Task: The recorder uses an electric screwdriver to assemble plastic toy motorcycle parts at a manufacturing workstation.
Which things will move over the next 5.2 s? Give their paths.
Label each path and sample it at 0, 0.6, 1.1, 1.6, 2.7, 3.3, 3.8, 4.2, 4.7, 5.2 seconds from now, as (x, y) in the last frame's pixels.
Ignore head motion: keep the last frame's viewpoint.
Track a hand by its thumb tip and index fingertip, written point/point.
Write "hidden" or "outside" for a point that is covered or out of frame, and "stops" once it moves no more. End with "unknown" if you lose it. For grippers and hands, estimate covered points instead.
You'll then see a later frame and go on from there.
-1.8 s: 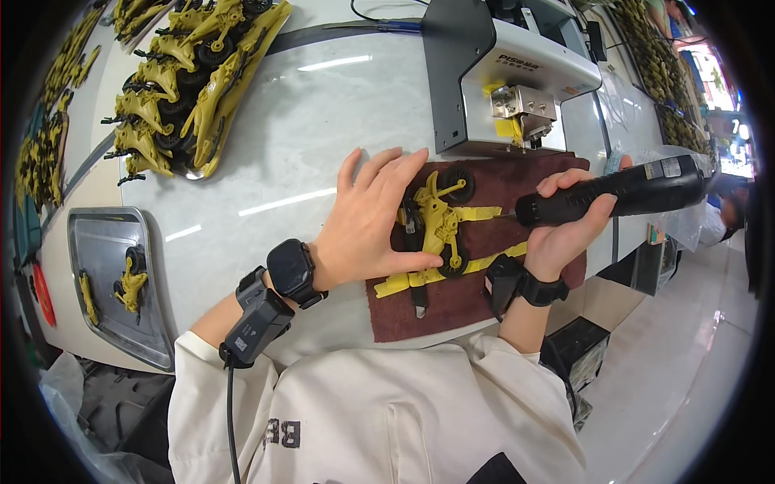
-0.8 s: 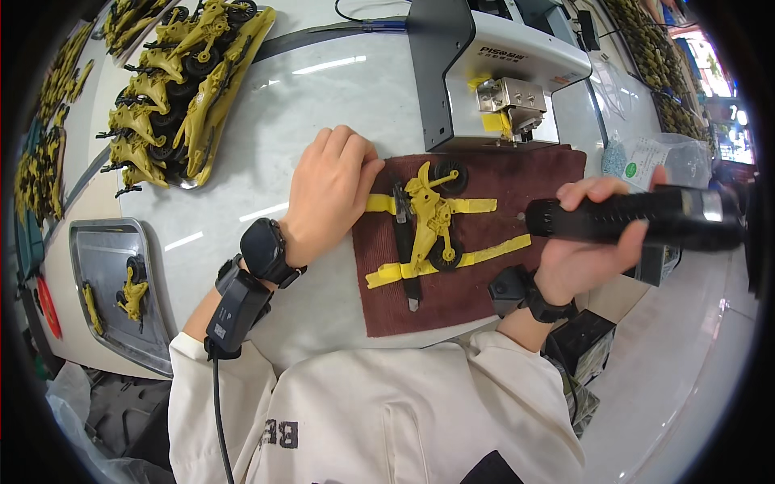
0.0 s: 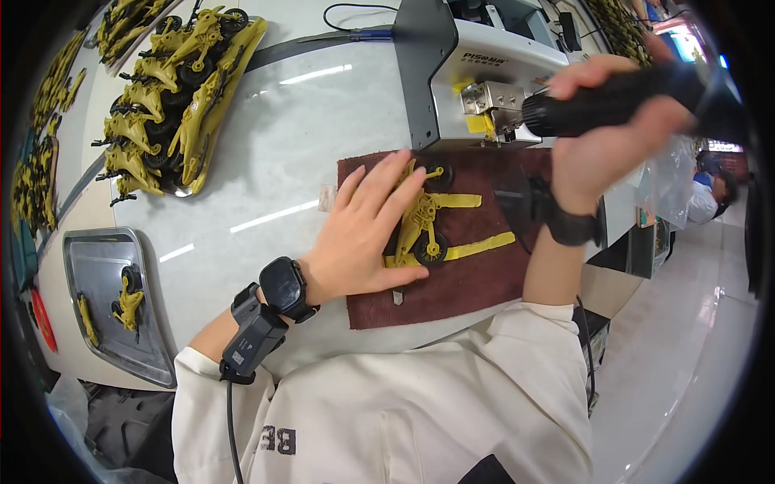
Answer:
black electric screwdriver: (630, 100) (584, 211) (536, 153) (628, 101) (595, 172) (641, 171) (618, 227) (595, 267) (568, 197) (648, 120)
right hand: (690, 123)/(615, 32) (638, 308)/(614, 90) (485, 201)/(491, 82) (654, 88)/(628, 39) (636, 217)/(611, 102) (711, 222)/(687, 111) (643, 287)/(630, 123) (601, 339)/(628, 175) (542, 228)/(542, 135) (673, 109)/(645, 60)

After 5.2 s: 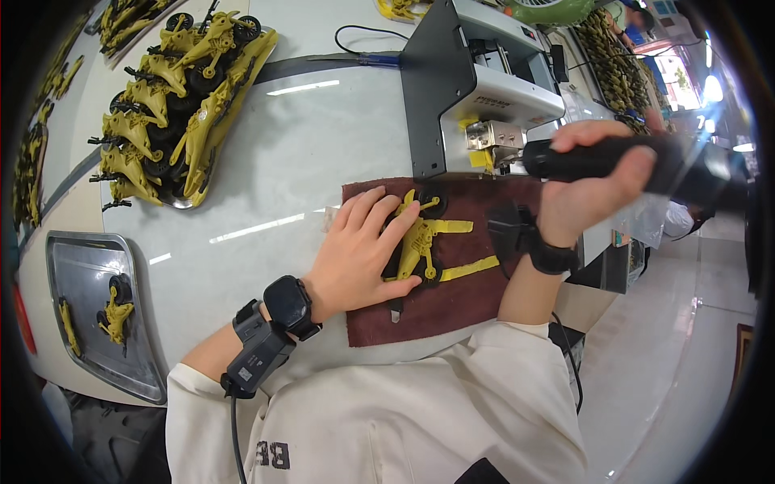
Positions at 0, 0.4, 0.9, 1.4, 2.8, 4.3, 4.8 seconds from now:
black electric screwdriver: (630, 161) (591, 294) (559, 299) (552, 296) (555, 298) (622, 198) (601, 261)
right hand: (653, 154)/(633, 107) (601, 363)/(628, 206) (530, 337)/(557, 229) (546, 344)/(562, 232) (535, 340)/(550, 235) (679, 210)/(660, 135) (654, 323)/(659, 170)

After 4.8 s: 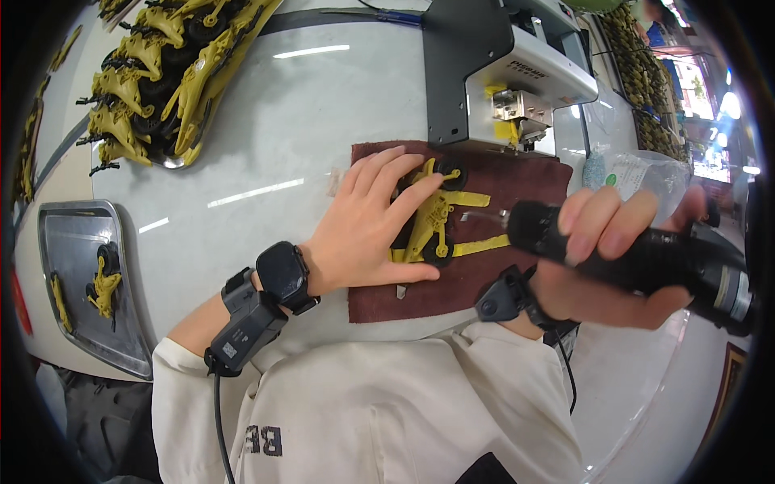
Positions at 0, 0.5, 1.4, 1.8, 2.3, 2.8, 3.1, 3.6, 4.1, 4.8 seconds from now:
black electric screwdriver: (636, 258) (616, 272) (571, 299) (565, 278) (557, 298) (604, 316) (580, 300) (580, 297) (581, 300) (587, 306)
left hand: (424, 264)/(439, 177) (421, 244)/(425, 230) (416, 260)/(444, 187) (421, 259)/(442, 187) (421, 257)/(442, 187) (414, 252)/(446, 188) (412, 251)/(443, 186) unknown

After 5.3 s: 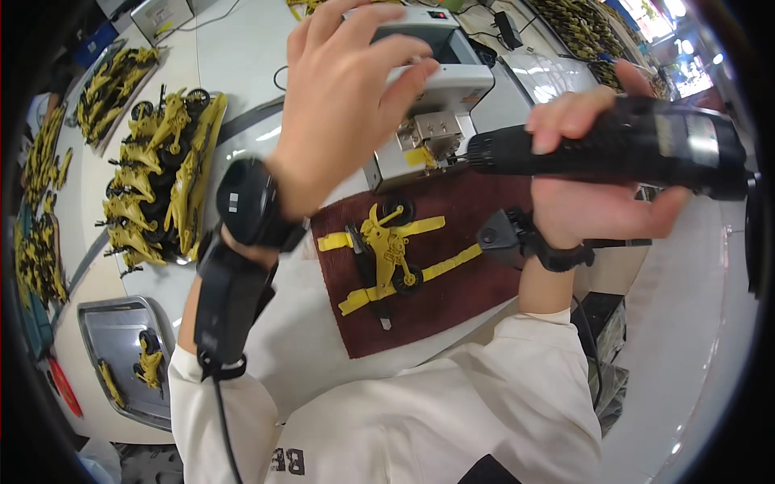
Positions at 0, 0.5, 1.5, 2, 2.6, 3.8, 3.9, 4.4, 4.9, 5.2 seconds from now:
black electric screwdriver: (612, 143) (606, 129) (565, 87) (463, 60) (574, 93) (512, 71) (483, 62) (532, 75) (519, 75) (495, 78)
left hand: (417, 83)/(418, 58) (398, 269)/(387, 198) unknown
right hand: (698, 212)/(622, 56) (679, 195)/(588, 43) (679, 120)/(547, 25) outside (687, 108)/(577, 12) (599, 1)/(512, 8) outside/(471, 2) (645, 34)/outside (618, 16)/outside outside/(485, 10)

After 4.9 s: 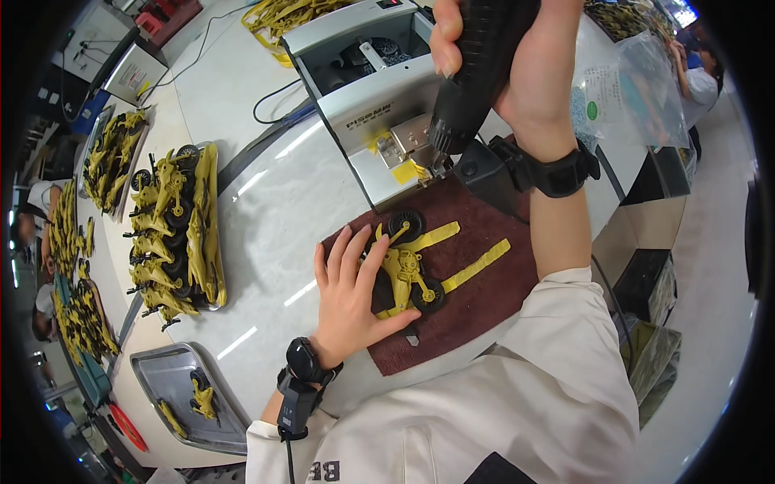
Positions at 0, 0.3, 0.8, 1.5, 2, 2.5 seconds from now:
black electric screwdriver: (484, 54) (456, 67) (499, 53) (490, 56) (494, 51) (513, 52)

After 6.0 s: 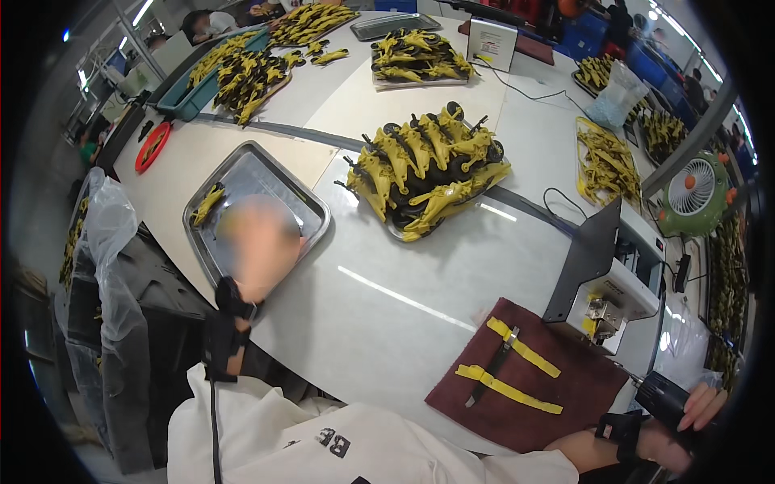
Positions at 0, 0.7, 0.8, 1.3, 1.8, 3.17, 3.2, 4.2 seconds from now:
black electric screwdriver: (681, 411) (671, 422) (670, 422) (666, 411) (654, 372) (596, 387) (594, 390) (596, 365)
yellow toy motorcycle: (438, 203) (475, 184) (504, 241) (526, 347) (514, 368) stops
left hand: (295, 238)/(281, 200) (451, 201)/(476, 165) (482, 272)/(503, 223) (520, 359)/(549, 304) (500, 382)/(528, 338) (484, 398)/(532, 349) stops

